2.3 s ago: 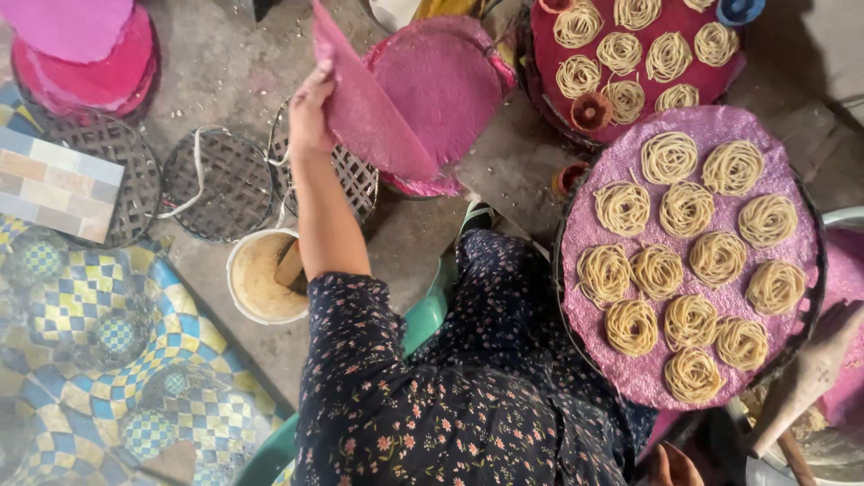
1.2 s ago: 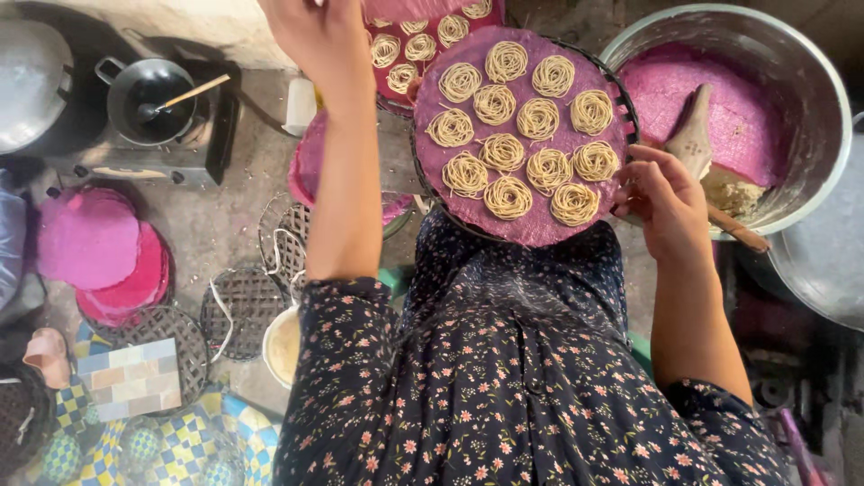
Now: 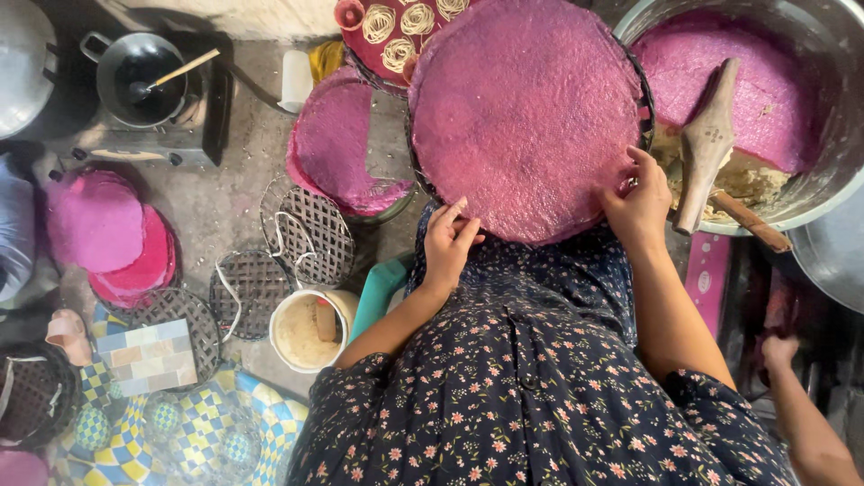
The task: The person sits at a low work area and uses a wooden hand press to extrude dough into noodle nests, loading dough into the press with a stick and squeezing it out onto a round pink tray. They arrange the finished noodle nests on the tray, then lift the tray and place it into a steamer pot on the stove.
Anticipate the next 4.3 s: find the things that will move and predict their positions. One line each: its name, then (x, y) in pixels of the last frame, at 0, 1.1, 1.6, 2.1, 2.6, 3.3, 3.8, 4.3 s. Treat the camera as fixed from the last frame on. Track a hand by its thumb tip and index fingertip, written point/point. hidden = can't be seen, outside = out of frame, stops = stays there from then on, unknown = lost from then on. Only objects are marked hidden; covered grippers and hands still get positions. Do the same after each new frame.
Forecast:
round pink mesh sheet: (527, 119) (534, 101) stops
wooden press handle with metal barrel: hidden (603, 90) (637, 169) (619, 125) (560, 62) (565, 91) (567, 100) (606, 129)
wooden press handle with white plunger: (709, 139) (634, 76) (679, 113) outside (696, 113) (675, 151) (670, 163) (617, 210)
long wooden spatula: (745, 219) (745, 219) (745, 219) (745, 219) (715, 208) (727, 241) (708, 233) (833, 202)
left hand: (476, 220)/(468, 199) (617, 109)/(604, 87) (624, 158)/(620, 144) (628, 151)/(656, 102) (625, 94)/(627, 48) (624, 134)/(625, 79) (627, 141)/(631, 93) (618, 165)/(631, 136)
right hand: (598, 188)/(631, 149) (645, 196)/(650, 159) (671, 151)/(714, 71) outside (690, 202)/(704, 190) (695, 240)/(699, 244) (665, 224)/(656, 219) (834, 218)/(833, 209)

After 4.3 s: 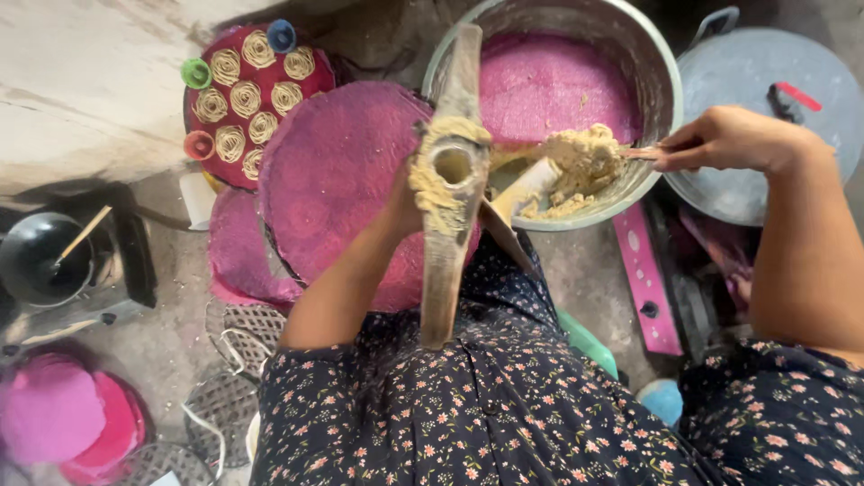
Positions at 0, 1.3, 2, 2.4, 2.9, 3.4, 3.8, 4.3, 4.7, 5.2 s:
wooden press handle with metal barrel: (452, 167) (522, 125) (522, 113) (508, 124) (522, 127) (508, 116) (529, 126) (490, 101) (535, 112) (533, 105)
wooden press handle with white plunger: (501, 223) (538, 180) (527, 167) (525, 173) (541, 184) (527, 179) (521, 179) (532, 168) (567, 195) (535, 175)
long wooden spatula: (661, 154) (720, 40) (721, 39) (661, 63) (693, 73) (700, 55) (722, 57) (733, 42) (593, 129) (628, 148)
left hand: (477, 192)/(475, 166) (518, 126)/(518, 111) (507, 116)/(507, 108) (495, 125)/(495, 114) (507, 131)/(506, 123) (506, 125)/(504, 119) (504, 127)/(511, 108) (504, 104)/(498, 83) (535, 104)/(533, 85) (525, 103)/(515, 96)
right hand: (663, 170)/(665, 159) (633, 77)/(644, 73) (648, 65)/(660, 62) (610, 100)/(616, 91) (661, 85)/(698, 75) (643, 73)/(658, 68) (652, 80)/(671, 72) (679, 66)/(704, 67) (595, 135)/(607, 135) (601, 146)/(621, 140)

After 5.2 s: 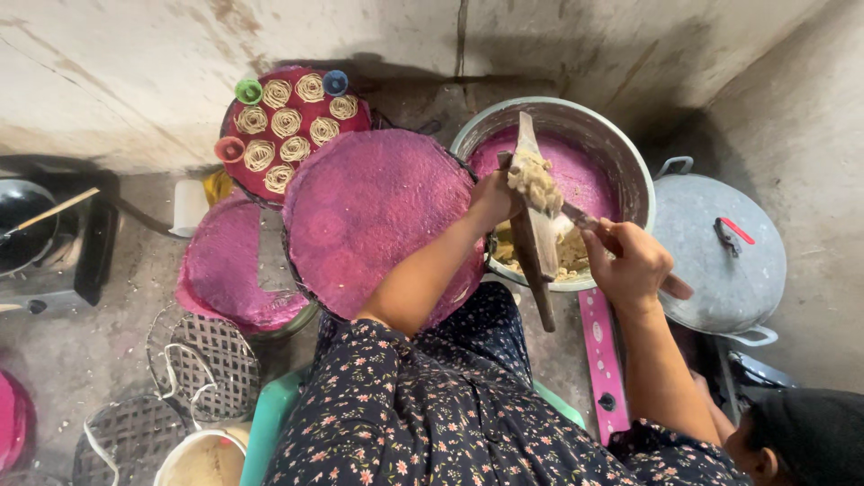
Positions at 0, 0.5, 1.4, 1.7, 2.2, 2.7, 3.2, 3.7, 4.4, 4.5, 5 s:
wooden press handle with metal barrel: (535, 192) (532, 192) (412, 155) (359, 241) (385, 248) (428, 263) (395, 317) (406, 267) (399, 281) (398, 272) (405, 290)
wooden press handle with white plunger: (527, 250) (534, 260) (497, 237) (499, 269) (446, 240) (433, 249) (443, 278) (434, 245) (443, 274) (439, 262) (449, 284)
long wooden spatula: (610, 240) (607, 236) hidden hidden hidden hidden hidden hidden hidden hidden (523, 273)
left hand: (529, 188)/(521, 182) (529, 173)/(532, 189) (450, 187)/(461, 161) (390, 270)/(390, 192) (399, 274)/(403, 232) (436, 280)/(424, 252) (307, 215)/(333, 148) (293, 165)/(329, 166) (278, 180)/(304, 185) (274, 176)/(303, 192) (287, 187)/(332, 167)
right hand: (588, 234)/(605, 232) (587, 226)/(605, 230) (577, 253)/(532, 241) (540, 270)/(453, 277) (447, 310)/(449, 241) (448, 321)/(460, 233) (529, 341)/(458, 331) (497, 287)/(482, 297) (523, 328)/(512, 308) (521, 322)/(512, 295) (525, 348)/(513, 313)

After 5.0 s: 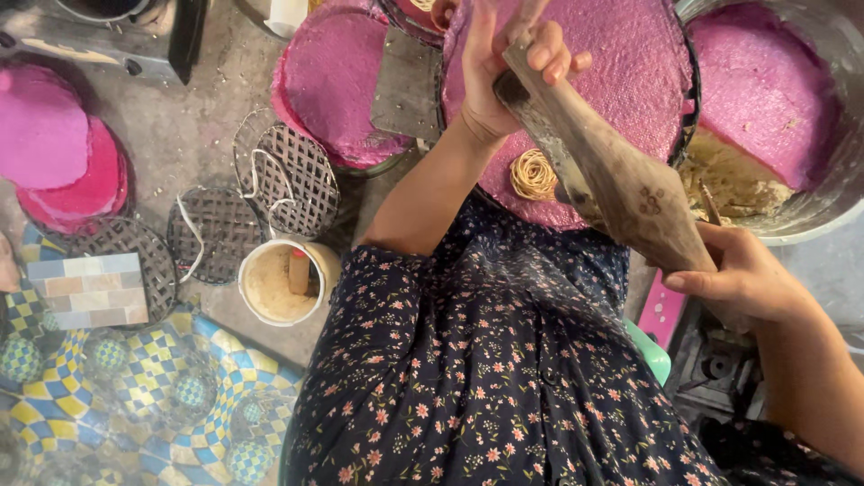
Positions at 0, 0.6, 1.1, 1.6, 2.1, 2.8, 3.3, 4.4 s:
wooden press handle with metal barrel: (567, 175) (596, 139) (608, 137) (529, 93) (521, 97) (498, 124) (517, 139) (522, 51)
wooden press handle with white plunger: (628, 186) (651, 159) (668, 137) (579, 79) (566, 81) (540, 114) (555, 121) (560, 30)
left hand: outside (576, 138)/(565, 169) (532, 38)/(554, 1) outside outside outside (537, 92)/(543, 95) outside
right hand: (672, 283)/(660, 239) (664, 259)/(658, 229) (674, 244)/(656, 222) (632, 138)/(606, 153) (624, 158)/(619, 157) (596, 186)/(595, 174) (605, 196)/(599, 175) (618, 87)/(592, 119)

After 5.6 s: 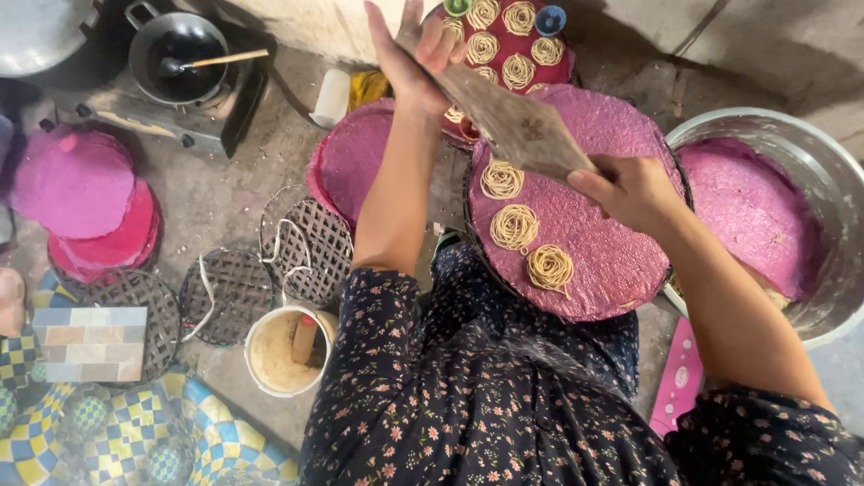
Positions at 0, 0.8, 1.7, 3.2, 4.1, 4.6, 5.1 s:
wooden press handle with metal barrel: (495, 140) (514, 171) (573, 129) (577, 217) (455, 194) (511, 183) (576, 226)
wooden press handle with white plunger: (521, 127) (535, 154) (604, 123) (822, 299) (615, 217) (645, 228) (641, 270)
long wooden spatula: hidden hidden hidden (715, 301) (715, 301) (695, 306) (772, 310)
left hand: (365, 3)/outside (522, 132)/(535, 129) (551, 149)/(549, 93) (596, 259)/(627, 213) (505, 207)/(500, 173) (564, 205)/(564, 169) (611, 259)/(622, 225)
right hand: (575, 178)/(581, 168) (581, 206)/(583, 203) (623, 197)/(612, 198) (851, 333)/outside (594, 250)/(601, 247) (666, 283)/(674, 288) (740, 307)/(735, 306)

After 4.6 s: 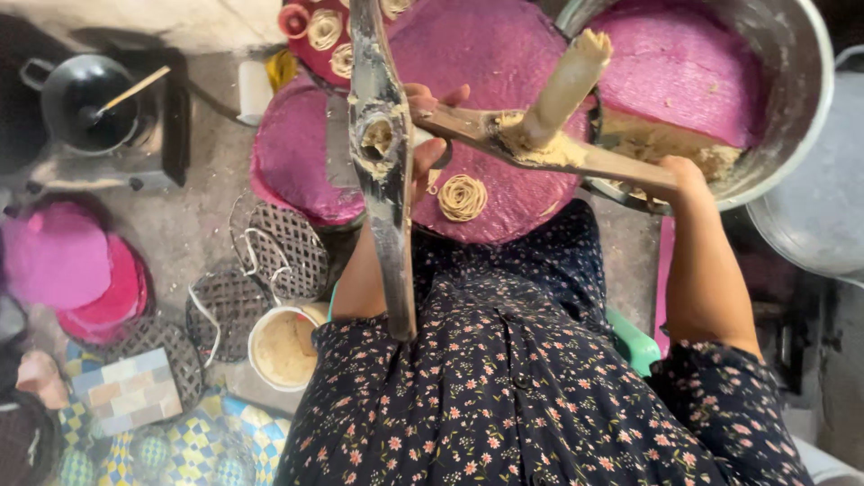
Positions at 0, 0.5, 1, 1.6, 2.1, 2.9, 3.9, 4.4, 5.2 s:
wooden press handle with metal barrel: (378, 139) (484, 157) (462, 174) (479, 170) (493, 175) (653, 132) (664, 85) (642, 56) (635, 61)
wooden press handle with white plunger: (533, 142) (564, 182) (563, 195) (574, 192) (579, 201) (682, 164) (629, 159) (635, 149) (638, 156)
long wooden spatula: (651, 197) (732, 176) (679, 170) (729, 177) (698, 191) outside outside outside outside
left hand: (445, 143)/(425, 105) (530, 180)/(531, 140) (515, 194)/(518, 155) (527, 194)/(535, 157) (535, 201)/(544, 165) (635, 146)/(641, 118) (659, 102)/(647, 81) (647, 78)/(645, 54) (635, 68)/(632, 47)
right hand: (630, 177)/(641, 179) (711, 180)/(708, 180) (617, 181)/(616, 169) (661, 200)/(668, 197) (641, 204)/(659, 207) outside outside outside outside

